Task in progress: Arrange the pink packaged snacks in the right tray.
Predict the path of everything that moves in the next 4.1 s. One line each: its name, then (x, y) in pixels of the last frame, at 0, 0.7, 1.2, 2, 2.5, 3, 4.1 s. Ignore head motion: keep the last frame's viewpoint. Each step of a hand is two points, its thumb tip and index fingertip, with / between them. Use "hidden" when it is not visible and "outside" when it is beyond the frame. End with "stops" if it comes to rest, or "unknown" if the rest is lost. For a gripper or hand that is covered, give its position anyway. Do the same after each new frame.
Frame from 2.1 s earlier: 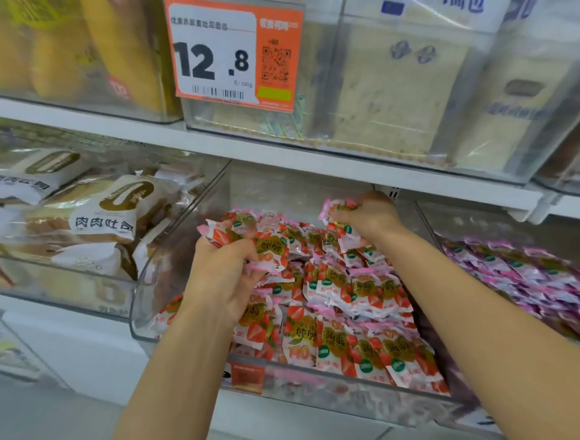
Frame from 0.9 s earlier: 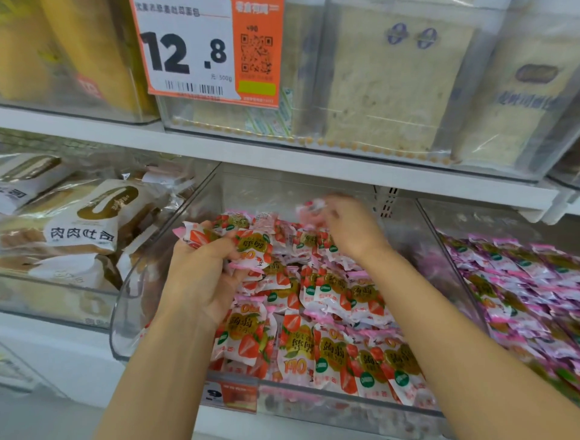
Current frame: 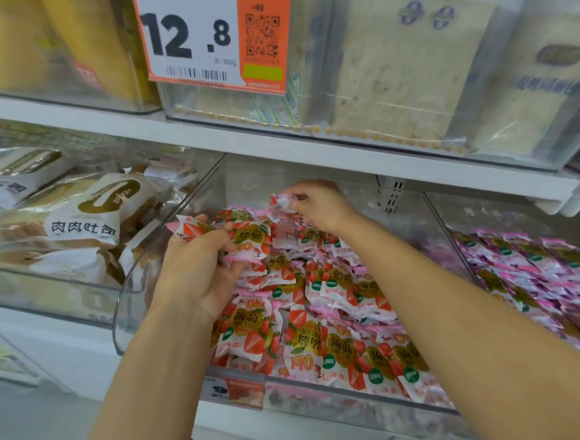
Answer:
pink strawberry jelly packet: (285, 202) (275, 216) (281, 227) hidden hidden hidden hidden
bunch of pink strawberry jelly packets: (230, 239) (225, 240) (243, 251) (349, 261) (363, 331) (365, 353) hidden
pink strawberry jelly packet: hidden hidden hidden (392, 310) (428, 338) (432, 364) hidden
left hand: (239, 245)/(220, 207) (236, 244)/(216, 204) (254, 260)/(248, 231) (366, 270)/(369, 262) (364, 309)/(360, 298) (361, 329)/(351, 309) outside
right hand: (285, 202)/(280, 193) (279, 214)/(269, 197) (326, 203)/(304, 186) (372, 273)/(389, 267) (398, 296)/(402, 299) (407, 336)/(399, 294) outside

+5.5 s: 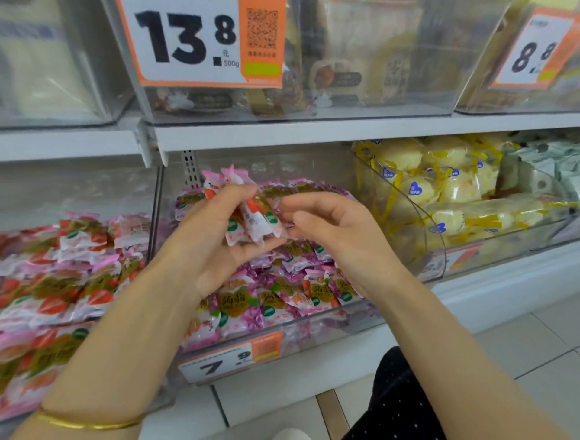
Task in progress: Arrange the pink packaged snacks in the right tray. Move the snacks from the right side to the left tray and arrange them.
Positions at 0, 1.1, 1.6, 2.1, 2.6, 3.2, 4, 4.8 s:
handful of red and pink jelly packets: (245, 209) (254, 222) (252, 225) (196, 240) outside (29, 355) hidden hidden
red and pink jelly packet: hidden hidden (320, 254) (246, 265) (5, 357) (36, 328) hidden hidden
clear tray of red and pink snacks: (68, 290) (68, 290) (68, 290) (68, 290) (68, 290) (68, 290) (46, 295) (33, 286)
left hand: (262, 188)/(267, 191) (273, 220)/(274, 212) (270, 218)/(270, 211) (228, 243)/(244, 221) outside/(12, 306) outside outside outside
right hand: (294, 218)/(280, 202) (301, 299)/(328, 285) (325, 244)/(333, 238) (243, 220)/(246, 208) (21, 299)/(31, 300) (70, 264)/(74, 268) outside/(6, 392) outside/(5, 388)

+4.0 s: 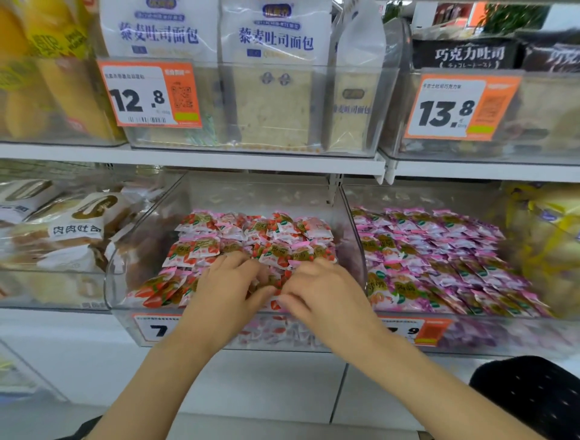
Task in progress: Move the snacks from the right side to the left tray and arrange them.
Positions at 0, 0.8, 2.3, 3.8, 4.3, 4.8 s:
clear tray of red and pink snacks: (246, 261) (246, 253) (284, 247) stops
clear tray of purple and pink snacks: (440, 265) (440, 265) (440, 265) (446, 267) (448, 266) (443, 252)
left hand: (277, 286)/(268, 282) (255, 294)/(252, 293) (381, 263)/(379, 252) (452, 296)/(460, 296) (464, 277)/(434, 268) (441, 259)/(407, 253)
right hand: (278, 296)/(285, 299) (268, 295)/(281, 297) (419, 255)/(404, 242) (491, 305)/(491, 319) (487, 322)/(490, 322) (495, 290)/(492, 290)

